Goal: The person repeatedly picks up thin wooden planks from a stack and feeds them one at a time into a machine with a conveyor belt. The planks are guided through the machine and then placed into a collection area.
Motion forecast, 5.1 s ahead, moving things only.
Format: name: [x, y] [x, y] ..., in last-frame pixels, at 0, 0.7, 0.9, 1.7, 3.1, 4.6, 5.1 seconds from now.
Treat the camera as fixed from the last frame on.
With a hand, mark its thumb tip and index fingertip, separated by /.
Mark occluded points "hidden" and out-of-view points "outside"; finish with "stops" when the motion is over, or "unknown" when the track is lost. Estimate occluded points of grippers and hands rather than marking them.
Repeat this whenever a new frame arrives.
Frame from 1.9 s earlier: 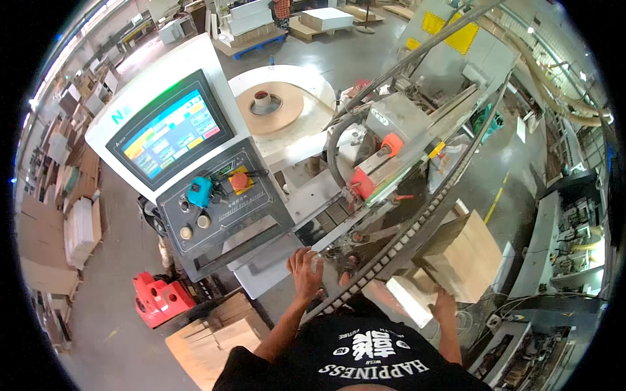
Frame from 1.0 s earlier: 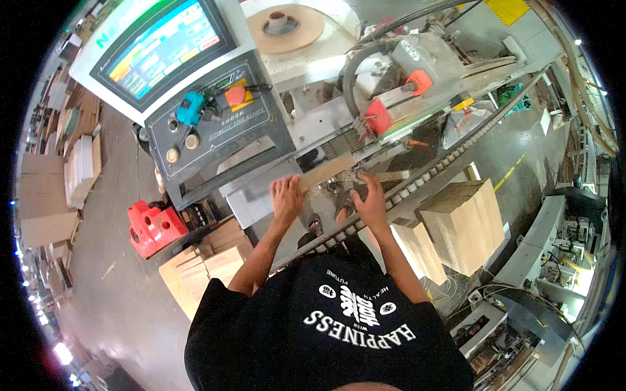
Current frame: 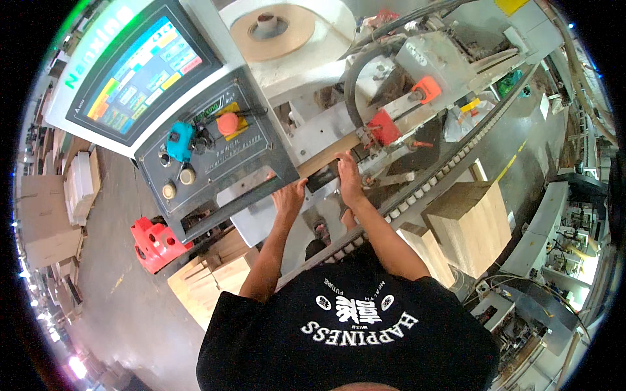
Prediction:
thin wooden plank: hidden [425, 249] [430, 245] [349, 193] [326, 155] hidden hidden
thin wooden plank: hidden hidden hidden hidden hidden [380, 199] [312, 163]
left hand: [303, 181]/[286, 169] [326, 170]/[317, 158] [328, 195]/[320, 184] [329, 210]/[325, 193] [308, 178]/[290, 163] [352, 211]/[350, 193] [304, 179]/[287, 164]
right hand: [343, 161]/[334, 154] [421, 254]/[437, 227] [430, 268]/[445, 245] [364, 212]/[363, 196] [343, 153]/[338, 147] [375, 211]/[374, 192] [317, 179]/[319, 167]

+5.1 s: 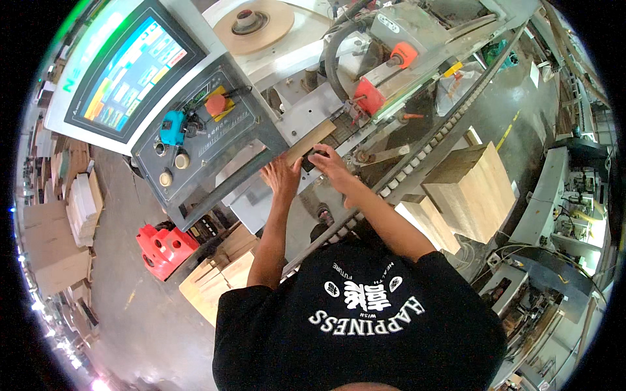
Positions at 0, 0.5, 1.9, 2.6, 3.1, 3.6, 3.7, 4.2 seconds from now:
thin wooden plank: hidden hidden [433, 216] [325, 161] [298, 154] [313, 140] [316, 138] [336, 121]
left hand: [298, 162]/[280, 149] [281, 180]/[258, 167] [353, 210]/[346, 190] [312, 180]/[307, 163] [278, 183]/[256, 169] [292, 173]/[269, 156] [298, 166]/[278, 148] [332, 133]/[316, 117]
right hand: [310, 159]/[312, 148] [314, 148]/[309, 143] [440, 235]/[447, 219] [347, 173]/[345, 151] [293, 166]/[293, 150] [313, 150]/[311, 141] [320, 145]/[318, 137] [362, 174]/[366, 155]

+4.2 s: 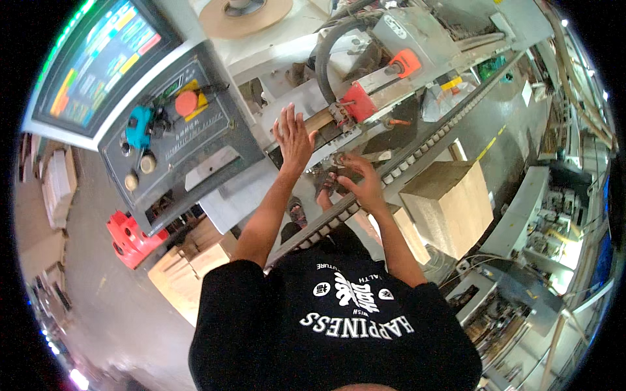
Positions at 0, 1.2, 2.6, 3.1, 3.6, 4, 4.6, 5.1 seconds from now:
thin wooden plank: hidden [350, 197] [289, 137] [305, 123] hidden hidden hidden hidden
thin wooden plank: hidden hidden hidden [419, 230] [402, 229] [382, 207] [288, 158] [277, 151]
left hand: [314, 132]/[299, 114] [333, 205]/[333, 182] [268, 162]/[249, 146] [303, 134]/[275, 116] [305, 165]/[290, 150] [351, 214]/[354, 187] [269, 176]/[255, 165] [249, 178]/[223, 169]
right hand: [340, 181]/[347, 161] [358, 206]/[357, 179] [291, 143]/[292, 138] [347, 197]/[349, 183] [403, 245]/[411, 232] [382, 212]/[380, 197] [284, 176]/[282, 165] [272, 167]/[269, 151]

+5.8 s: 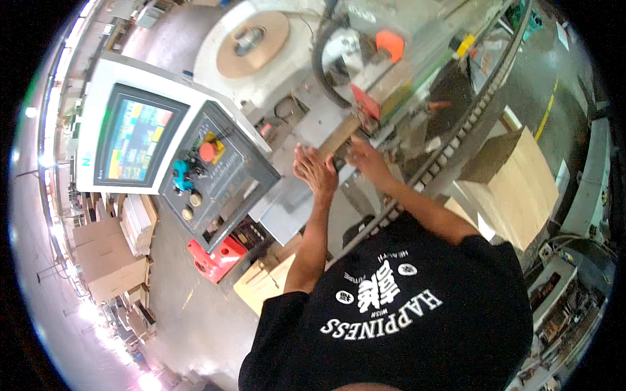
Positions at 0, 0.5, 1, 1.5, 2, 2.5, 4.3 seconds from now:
thin wooden plank: hidden [462, 215] [441, 197] [331, 169] [315, 161] [320, 157] hidden
left hand: [331, 157]/[311, 147] [337, 149]/[317, 137] [410, 207]/[405, 181] [327, 197]/[311, 187] [307, 182]/[284, 179] [306, 186]/[278, 180] [369, 197]/[361, 176]
right hand: [351, 155]/[350, 144] [446, 226]/[458, 199] [452, 210]/[452, 197] [368, 196]/[364, 173] [319, 174]/[317, 159] [331, 171]/[326, 156] [388, 186]/[384, 170]

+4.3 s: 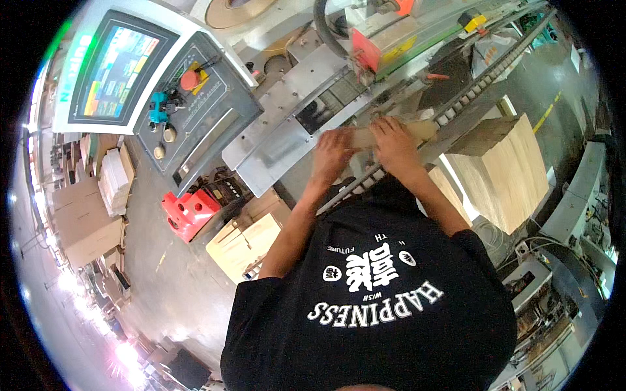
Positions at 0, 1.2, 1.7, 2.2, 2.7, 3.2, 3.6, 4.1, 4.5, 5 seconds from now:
thin wooden plank: [381, 135] [312, 104] [327, 90] hidden hidden hidden hidden hidden hidden hidden
thin wooden plank: hidden hidden hidden [447, 192] [409, 158] [308, 121] [297, 117] [310, 105] [325, 91] [330, 86]
left hand: [356, 153]/[350, 130] [293, 133]/[264, 122] [319, 106]/[290, 92] [321, 105]/[301, 93] [376, 166]/[376, 137] [299, 145]/[285, 132] [286, 138]/[265, 131] [294, 132]/[269, 120] [312, 113]/[292, 98] [325, 100]/[301, 89]
right hand: [378, 143]/[375, 125] [322, 111]/[319, 98] [351, 109]/[350, 98] [445, 198]/[453, 182] [422, 180]/[426, 166] [325, 142]/[328, 120] [295, 130]/[296, 116] [314, 119]/[313, 103] [331, 113]/[333, 104] [418, 167]/[423, 158]

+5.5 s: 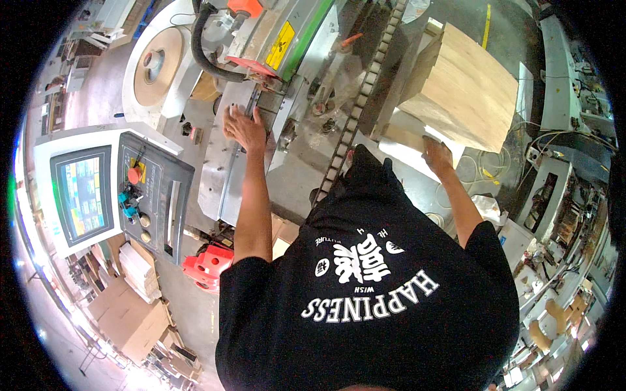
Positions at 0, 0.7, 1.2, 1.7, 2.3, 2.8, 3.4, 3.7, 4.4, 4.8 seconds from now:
thin wooden plank: [415, 141] [269, 145] [246, 142] [248, 139] [259, 108] hidden hidden hidden hidden hidden
thin wooden plank: hidden hidden hidden hidden hidden [414, 141] [361, 134] [286, 135] [244, 154] [250, 132]
left hand: [257, 108]/[233, 107] [276, 166]/[255, 157] [250, 162]/[228, 164] [248, 172]/[225, 174] [263, 123]/[236, 122] [254, 133]/[235, 133] [340, 153]/[320, 124] [286, 161]/[268, 149] [244, 186]/[221, 189] [250, 165]/[225, 165]
right hand: [422, 157]/[425, 137] [278, 145]/[262, 139] [248, 164]/[245, 147] [248, 147]/[245, 138] [274, 129]/[271, 117] [403, 152]/[404, 124] [380, 142]/[371, 123] [308, 144]/[293, 124] [243, 170]/[240, 157] [249, 145]/[248, 131]

